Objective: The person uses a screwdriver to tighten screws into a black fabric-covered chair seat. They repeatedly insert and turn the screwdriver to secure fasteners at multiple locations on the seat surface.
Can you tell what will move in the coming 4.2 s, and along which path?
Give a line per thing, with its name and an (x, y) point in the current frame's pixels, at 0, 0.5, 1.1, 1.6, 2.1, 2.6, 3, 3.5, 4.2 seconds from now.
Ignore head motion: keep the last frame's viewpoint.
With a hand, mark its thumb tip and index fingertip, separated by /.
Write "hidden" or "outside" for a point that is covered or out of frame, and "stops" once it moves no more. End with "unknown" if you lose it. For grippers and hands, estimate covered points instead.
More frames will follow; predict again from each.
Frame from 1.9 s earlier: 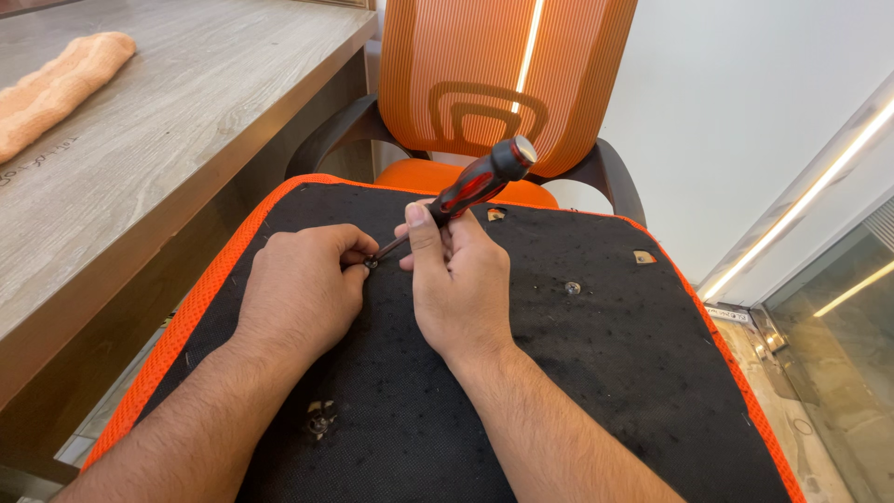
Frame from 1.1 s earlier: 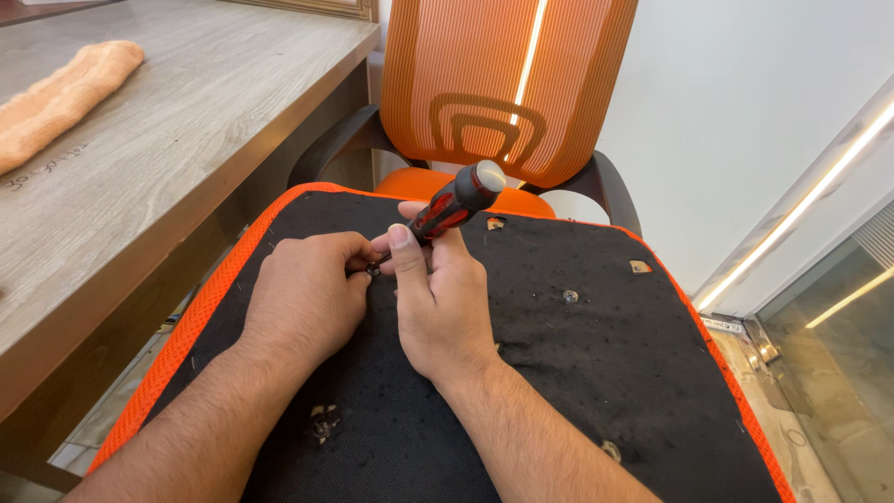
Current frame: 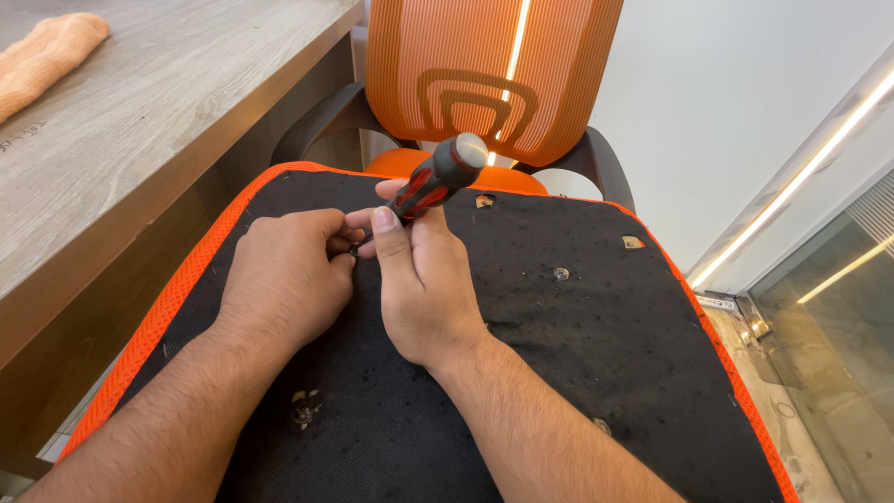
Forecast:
red and black screwdriver: (423, 190) (455, 185) (433, 185) (407, 181) (423, 170) (417, 170) (413, 168) (417, 169) (421, 178)
right hand: (383, 212)/(378, 195) (405, 185)/(396, 189) (378, 202)/(373, 205) (351, 209)/(356, 213) (386, 198)/(380, 164) (368, 200)/(377, 168) (359, 197)/(368, 187) (369, 199)/(373, 191) (367, 204)/(371, 196)

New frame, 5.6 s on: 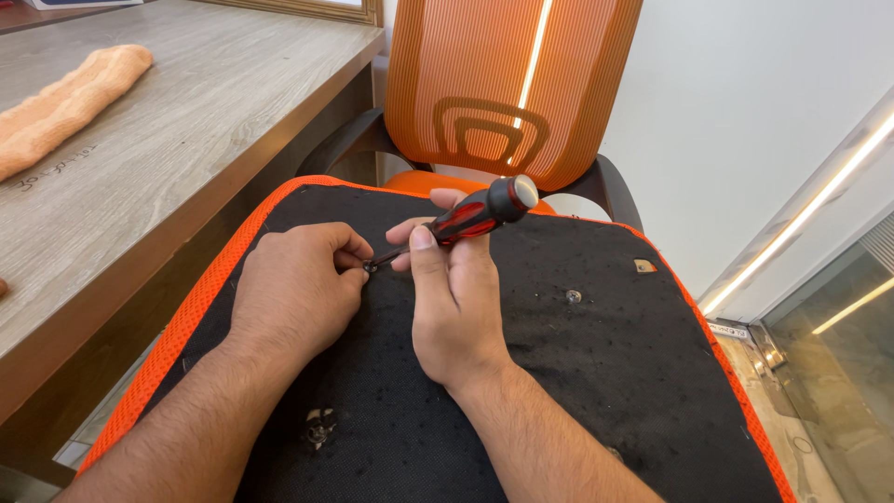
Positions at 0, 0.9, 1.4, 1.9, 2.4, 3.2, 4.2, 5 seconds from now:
red and black screwdriver: (464, 222) (450, 218) (450, 211) (436, 219) (445, 217) (447, 223) (441, 199) (450, 216)
left hand: (357, 272)/(363, 260) (356, 272)/(362, 260) (357, 278)/(363, 268) (369, 282)/(367, 272) (378, 275)/(368, 275) (377, 271)/(367, 270) (383, 295)/(370, 249) (383, 294)/(366, 260)
right hand: (420, 230)/(429, 197) (401, 237)/(409, 218) (388, 233)/(413, 227) (397, 241)/(400, 228) (417, 237)/(440, 178) (447, 225)/(506, 150) (426, 182)/(460, 141) (422, 212)/(477, 142)

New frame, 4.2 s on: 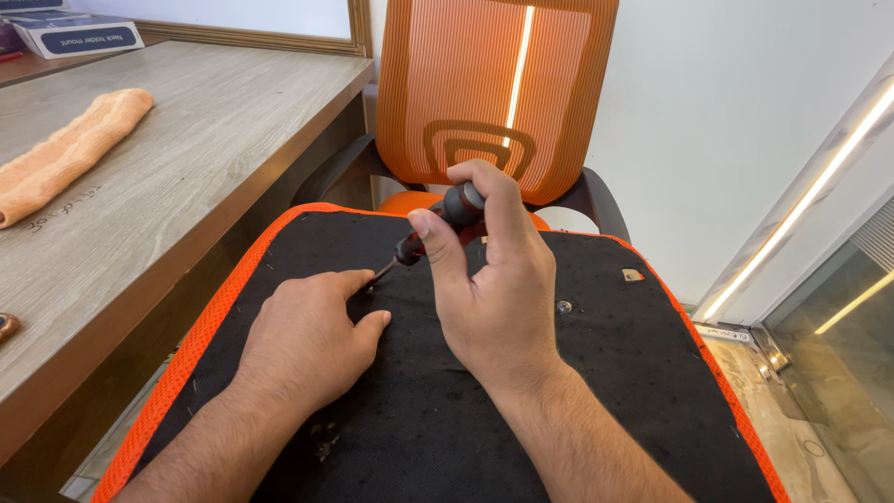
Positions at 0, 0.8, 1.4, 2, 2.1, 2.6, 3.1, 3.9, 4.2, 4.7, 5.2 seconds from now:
red and black screwdriver: (434, 228) (444, 243) (441, 238) (453, 242) (456, 239) (441, 241) (449, 241) (407, 232) (370, 192) (385, 204) (389, 203)
left hand: (383, 321)/(369, 276) (383, 319)/(366, 287) (384, 322)/(365, 289) (388, 319)/(367, 286) (388, 321)/(367, 287) (389, 326)/(371, 292) (391, 326)/(372, 290) (388, 322)/(369, 291) (384, 321)/(369, 308) (388, 319)/(372, 299) (393, 317)/(371, 296)
right hand: (420, 213)/(449, 173) (417, 240)/(466, 174) (438, 236)/(493, 154) (437, 238)/(476, 174) (444, 237)/(493, 156) (421, 246)/(468, 155) (428, 244)/(500, 163) (369, 256)/(385, 252) (341, 230)/(373, 249) (365, 253)/(376, 265) (366, 258)/(374, 263)

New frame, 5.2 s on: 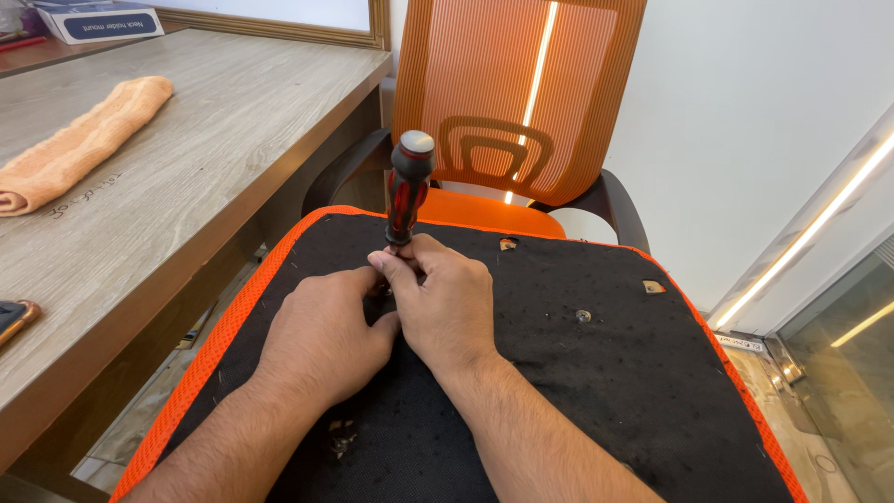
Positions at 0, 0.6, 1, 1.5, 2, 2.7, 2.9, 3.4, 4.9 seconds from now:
red and black screwdriver: (405, 203) (418, 207) (397, 212) (382, 226) (425, 222) (422, 216) (425, 210) (424, 171) (397, 200)
left hand: (404, 316)/(384, 295) (404, 322)/(387, 290) (396, 319)/(380, 297) (395, 321)/(377, 304) (395, 323)/(377, 268) (398, 321)/(371, 270) (398, 324)/(373, 268) (400, 326)/(373, 273) (395, 319)/(369, 305)
right hand: (380, 257)/(388, 262) (376, 257)/(393, 267) (372, 259)/(384, 272) (365, 267)/(383, 274) (387, 257)/(391, 255) (383, 259)/(383, 265) (385, 256)/(385, 263) (403, 243)/(397, 250) (371, 256)/(384, 270)

